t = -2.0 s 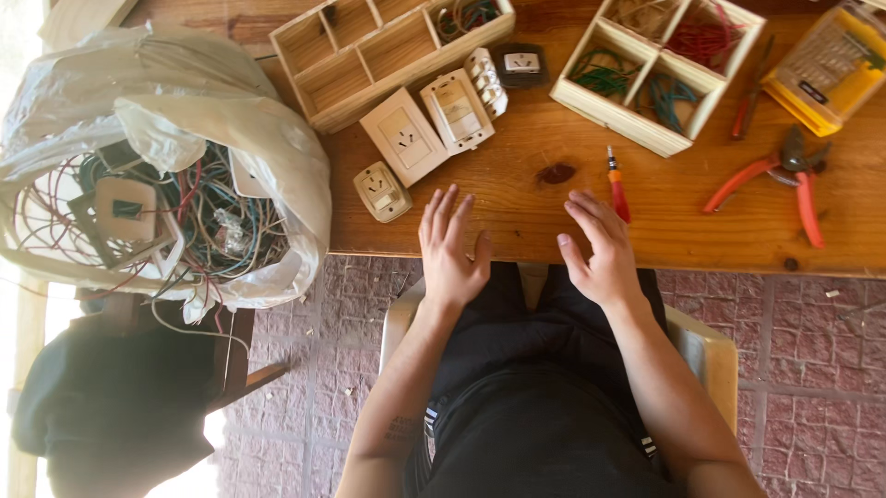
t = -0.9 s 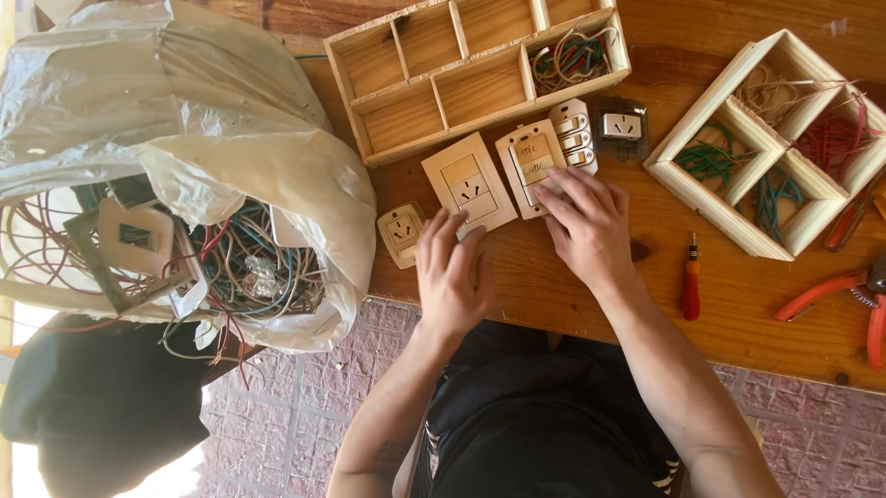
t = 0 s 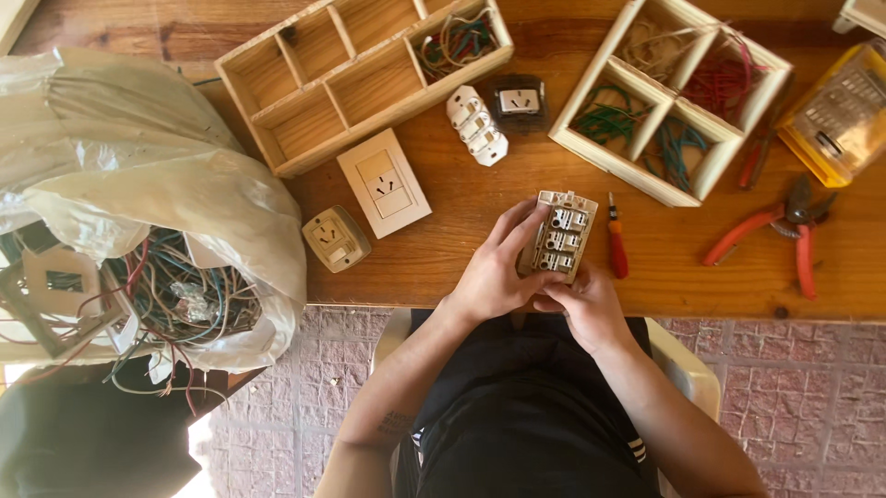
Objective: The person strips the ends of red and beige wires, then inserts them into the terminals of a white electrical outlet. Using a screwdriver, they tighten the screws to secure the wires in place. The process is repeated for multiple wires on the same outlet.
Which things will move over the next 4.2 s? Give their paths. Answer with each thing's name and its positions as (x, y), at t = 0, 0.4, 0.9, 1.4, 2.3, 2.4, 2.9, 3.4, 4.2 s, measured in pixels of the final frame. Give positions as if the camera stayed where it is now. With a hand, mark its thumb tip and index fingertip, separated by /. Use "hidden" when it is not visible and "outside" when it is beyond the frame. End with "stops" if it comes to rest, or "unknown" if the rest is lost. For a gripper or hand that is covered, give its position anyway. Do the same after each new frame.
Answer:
white triple switch outlet: (559, 237) (576, 236) (575, 231) (578, 228) (559, 225) (556, 227) (547, 252) (552, 262) (552, 262)
four-compartment wooden wire box: (671, 97) (671, 97) (671, 97) (675, 132) (652, 127) stops
long pinkish-red wire: hidden hidden hidden hidden (694, 141) (694, 140) (757, 137) (616, 246) (631, 268)
left hand: (560, 277)/(543, 204) (569, 266)/(566, 226) (583, 259)/(568, 224) (582, 259)/(570, 225) (561, 255)/(553, 222) (559, 258)/(552, 224) (549, 281)/(542, 248) (563, 268)/(564, 260) (558, 298)/(552, 294)
right hand: (544, 279)/(550, 255) (567, 270)/(555, 307) (663, 187)/(677, 171) (618, 220)/(621, 206) (672, 162)/(675, 161) (678, 156)/(681, 157) (742, 136)/(735, 146) (616, 237)/(609, 235) (599, 264)/(615, 266)

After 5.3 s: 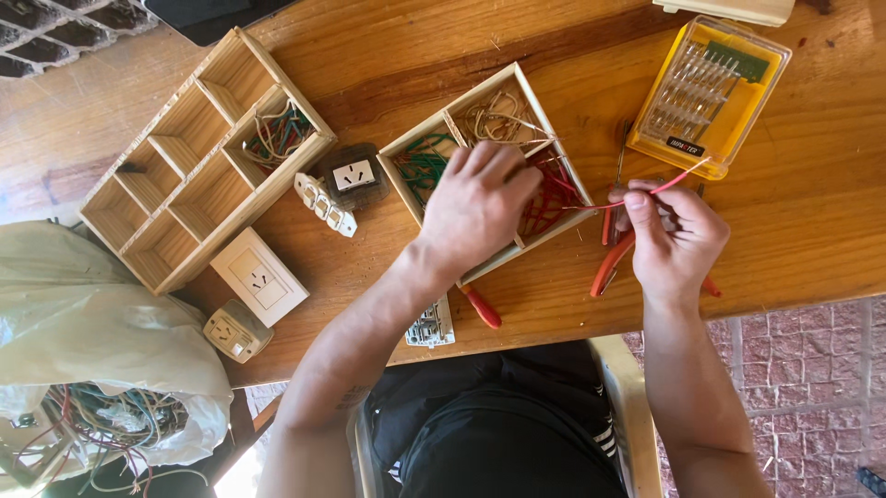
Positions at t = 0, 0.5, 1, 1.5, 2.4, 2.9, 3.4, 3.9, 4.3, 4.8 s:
long pinkish-red wire: (642, 195) (666, 187) (669, 193) (674, 204) (626, 169) (669, 139) (669, 142) (670, 145) (662, 144) (662, 145)
curved red wire: hidden hidden hidden (557, 177) (563, 175) (662, 131) (669, 128) (669, 131) (659, 129) (658, 128)
left hand: (517, 179)/(528, 173) (556, 185)/(553, 188) (560, 188)/(556, 190) (539, 190)/(543, 183) (526, 186)/(529, 177) (556, 195)/(552, 200) (584, 174)/(580, 191) (530, 143)/(524, 137) (492, 158)/(526, 155) (518, 148)/(520, 152)
right hand: (630, 192)/(632, 187) (652, 182)/(649, 182) (656, 187)/(651, 187) (660, 202)/(654, 200) (622, 182)/(599, 177) (667, 137)/(641, 146) (666, 143)/(640, 149) (665, 146)/(636, 151) (657, 146)/(631, 151) (655, 146)/(630, 153)

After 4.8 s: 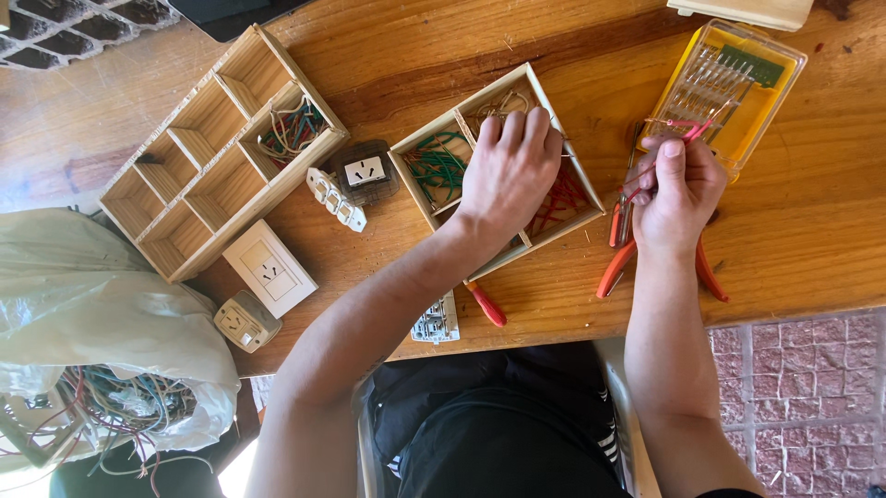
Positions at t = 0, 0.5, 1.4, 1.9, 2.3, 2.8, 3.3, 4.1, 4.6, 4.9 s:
red screwdriver with orange collar: (486, 304) (486, 304) (486, 304) (486, 304) (486, 304) (486, 304) (486, 304) (486, 304) (482, 288) (501, 294)
long pinkish-red wire: (681, 141) (680, 142) (670, 138) (672, 134) (671, 134) (669, 143) (543, 173) (532, 189) (534, 216) (534, 216)
curved red wire: (677, 125) (673, 124) (659, 114) (667, 117) (663, 120) (706, 146) (553, 168) (537, 190) hidden hidden
short red wire: hidden hidden hidden hidden hidden hidden (383, 230) (343, 307) (392, 319) (386, 318)
pair of short red wires: hidden hidden hidden hidden hidden hidden (379, 233) (341, 311) (391, 320) (386, 322)
left hand: (534, 142)/(537, 146) (525, 158)/(528, 169) (481, 136)/(477, 88) (522, 169)/(528, 173) (519, 189)/(517, 206) (540, 171)/(538, 193) (409, 230)/(412, 229) (348, 315)/(357, 314) (409, 321)/(396, 289) (393, 329)/(397, 308)
right hand: (673, 142)/(647, 150) (671, 143)/(645, 147) (658, 137)/(638, 143) (661, 136)/(640, 143) (657, 136)/(646, 140) (671, 147)/(641, 145) (560, 184)/(560, 167) (531, 201)/(539, 162) (482, 315)/(497, 280) (503, 306)/(510, 290)

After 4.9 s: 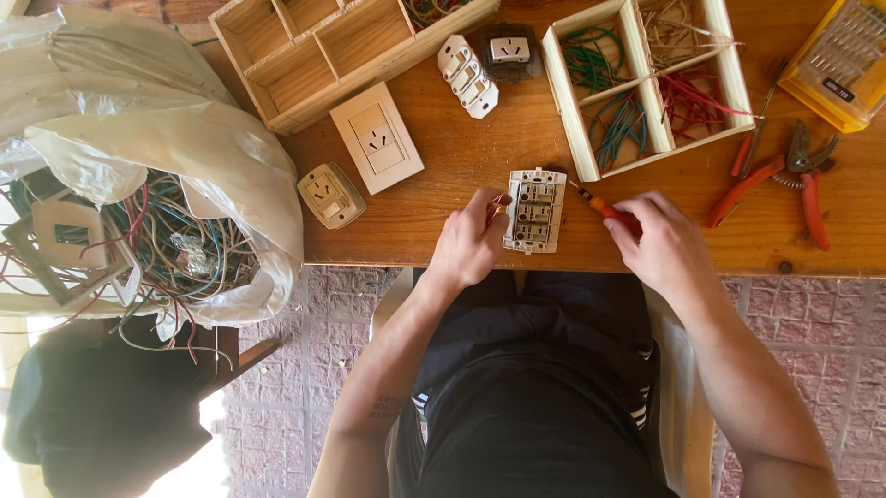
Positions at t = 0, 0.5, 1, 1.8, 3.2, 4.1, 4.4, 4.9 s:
red screwdriver with orange collar: (608, 212) hidden hidden hidden hidden (580, 216) stops
short red wire: (496, 209) (539, 240) (538, 227) (539, 198) (551, 242) (555, 263) (585, 265) (557, 270)
pair of short red wires: (490, 216) (530, 247) (526, 232) hidden (455, 180) stops
left hand: (504, 219)/(507, 202) (551, 258)/(552, 268) (533, 236)/(526, 223) (472, 187)/(463, 159) (541, 249)/(537, 253) (542, 259)/(533, 257) (526, 256)/(522, 251) (539, 274)/(536, 273)
right hand: (607, 224)/(617, 209) (556, 232)/(547, 213) (549, 232)/(541, 230) (567, 200)/(560, 199) (565, 240)/(565, 237) (572, 260)/(580, 257) (584, 265)/(592, 267) (572, 271)/(569, 265)

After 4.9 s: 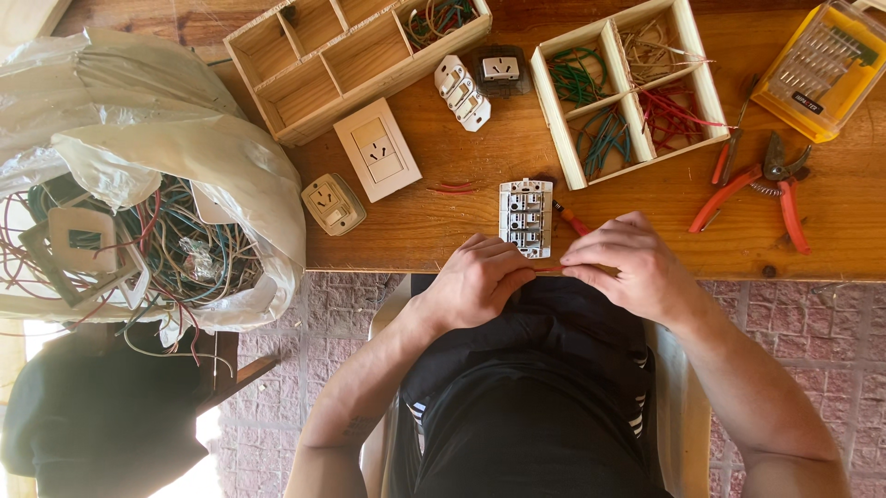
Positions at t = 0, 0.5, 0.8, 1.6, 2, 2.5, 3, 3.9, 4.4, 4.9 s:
short red wire: (550, 270) (549, 272) (552, 270) (556, 269) (548, 262) (541, 255) (540, 251) (532, 241) (538, 207) (543, 205)
left hand: (532, 273)/(530, 273) (545, 275)/(539, 273) (538, 277)/(531, 274) (554, 274)/(552, 276) (544, 268)/(534, 263) (531, 256)/(522, 258) (530, 255)/(522, 255) (516, 243)/(511, 238) (538, 221)/(536, 214) (527, 261)/(512, 193)
right hand: (565, 271)/(562, 265) (557, 272)/(556, 267) (565, 265)/(566, 259) (562, 264)/(565, 264) (554, 261)/(562, 257) (547, 254)/(553, 251) (552, 247)/(555, 247) (553, 241)/(556, 260) (524, 228)/(529, 224) (537, 205)/(533, 197)

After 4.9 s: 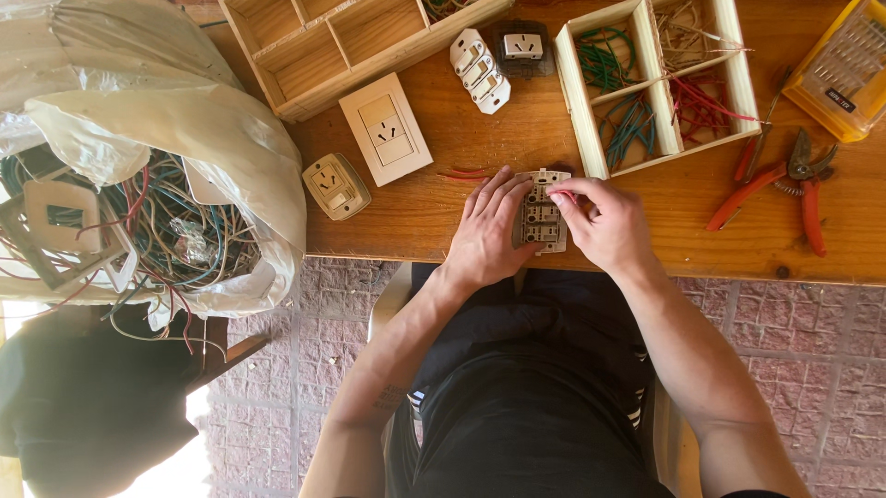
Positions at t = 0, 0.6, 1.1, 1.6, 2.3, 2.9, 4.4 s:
white triple switch outlet: (543, 212) (542, 215) (543, 215) (543, 216) (540, 216) (541, 216) (560, 218)
short red wire: (562, 195) (565, 193) (566, 186) (557, 196) (551, 190) (544, 195) (544, 195)
left hand: (539, 252)/(529, 181) (541, 253)/(533, 186) (541, 255)/(536, 187) (540, 254)/(536, 188) (540, 253)/(531, 187) (538, 256)/(529, 186) (555, 254)/(556, 194)
right hand: (556, 196)/(553, 187) (561, 192)/(557, 187) (560, 194)/(564, 191) (559, 193)/(552, 190) (549, 196)/(551, 198) (583, 212)/(592, 201) (609, 212)/(606, 207)

